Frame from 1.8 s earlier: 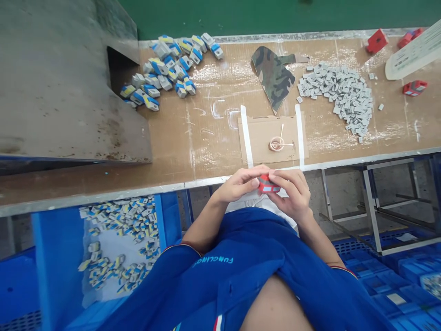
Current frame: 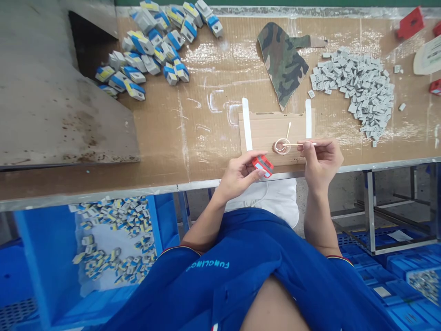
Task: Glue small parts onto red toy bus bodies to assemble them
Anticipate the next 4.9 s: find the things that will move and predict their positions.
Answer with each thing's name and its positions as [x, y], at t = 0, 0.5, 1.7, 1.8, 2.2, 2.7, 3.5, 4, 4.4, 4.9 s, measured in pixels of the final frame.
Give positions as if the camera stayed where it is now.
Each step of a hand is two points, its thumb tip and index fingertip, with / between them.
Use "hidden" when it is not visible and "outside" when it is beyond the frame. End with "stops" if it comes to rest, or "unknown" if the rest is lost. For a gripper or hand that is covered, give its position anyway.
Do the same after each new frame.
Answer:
cotton swab: [298, 144] [294, 162] [282, 168] [282, 168] [280, 166] [300, 147] [291, 148] stops
right hand: [305, 141]/[309, 146] [299, 162]/[306, 164] [279, 170]/[282, 173] [279, 171]/[283, 174] [278, 169]/[281, 172] [306, 149]/[307, 151] [326, 95]/[323, 94] [326, 95]/[318, 97] [333, 121]/[322, 125] [331, 113]/[332, 113]

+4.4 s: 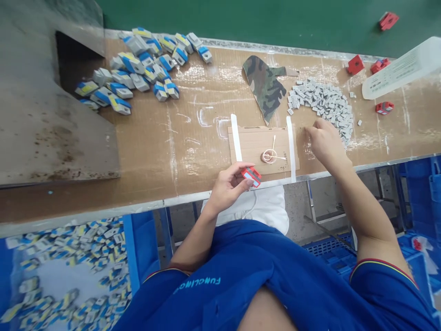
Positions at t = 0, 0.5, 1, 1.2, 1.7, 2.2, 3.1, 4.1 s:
red toy bus body: [252, 177] [252, 177] [253, 177] [252, 177] [250, 178] [255, 186] stops
small gray plastic piece: hidden [312, 124] [259, 176] [259, 176] [257, 176] [261, 185] stops
left hand: [256, 181]/[255, 168] [256, 183]/[255, 169] [257, 191]/[257, 170] [259, 189]/[257, 170] [259, 188]/[257, 172] [258, 196]/[262, 180] [258, 192]/[261, 176] [257, 192]/[262, 176]
right hand: [311, 134]/[302, 137] [308, 127]/[308, 128] [262, 178]/[260, 177] [262, 177]/[259, 178] [260, 182]/[255, 187] [259, 190]/[266, 195] [261, 189]/[265, 197] [260, 191]/[263, 198]

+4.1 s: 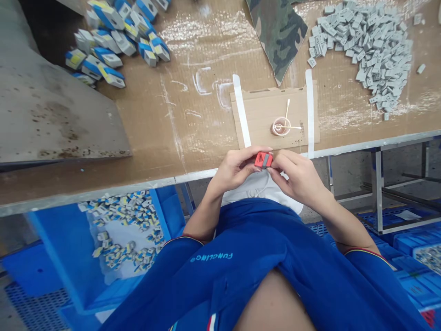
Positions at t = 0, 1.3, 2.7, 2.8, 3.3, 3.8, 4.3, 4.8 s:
red toy bus body: [263, 160] [272, 160] [268, 150] stops
cotton swab: [290, 127] [290, 127] [302, 130] [300, 140] [287, 146] [285, 147] [288, 149] [285, 151]
left hand: [265, 169]/[272, 150] [277, 174]/[277, 152] [269, 160]/[271, 141] stops
right hand: [269, 168]/[272, 176] [280, 168]/[275, 162] [314, 123]/[319, 129] [307, 133]/[315, 136] [285, 149]/[290, 145] [282, 151]/[284, 151] [286, 153]/[287, 155] [278, 156]/[281, 157]

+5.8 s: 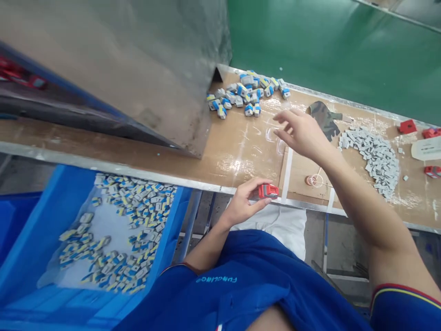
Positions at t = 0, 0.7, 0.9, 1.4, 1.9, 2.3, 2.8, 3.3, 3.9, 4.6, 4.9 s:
red toy bus body: [268, 191] [256, 193] [274, 203] [296, 211] [297, 205] [298, 218] [290, 226] [292, 220] stops
blue, yellow and white toy part: hidden [302, 162] [325, 204] [319, 214] [310, 207] [304, 210] [292, 217] [292, 210] stops
left hand: [272, 201]/[273, 184] [257, 207]/[261, 182] [274, 216]/[279, 192] [298, 223]/[302, 202] [303, 218]/[300, 199] [304, 220]/[298, 202] [294, 231]/[289, 212] [294, 215]/[289, 212] [292, 225]/[292, 211] [292, 222]/[287, 211] [293, 223]/[287, 212]
right hand: [277, 132]/[275, 124] [298, 174]/[293, 149] [320, 226]/[314, 189] [314, 223]/[318, 204] [309, 213]/[309, 205] [295, 224]/[304, 199] [288, 230]/[292, 211] [289, 221]/[293, 207] [289, 222]/[297, 208] [289, 221]/[297, 210] [290, 221]/[291, 210]

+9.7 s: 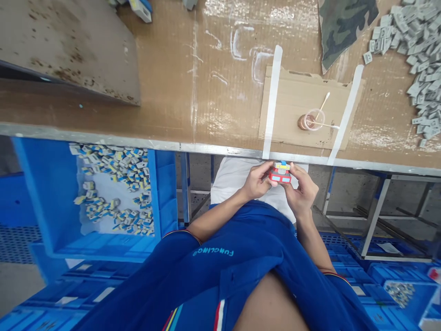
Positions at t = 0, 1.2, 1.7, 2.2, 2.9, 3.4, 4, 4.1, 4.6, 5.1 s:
right hand: [278, 179]/[285, 168] [278, 179]/[289, 162] [278, 177]/[289, 159] [278, 178]/[286, 162] stops

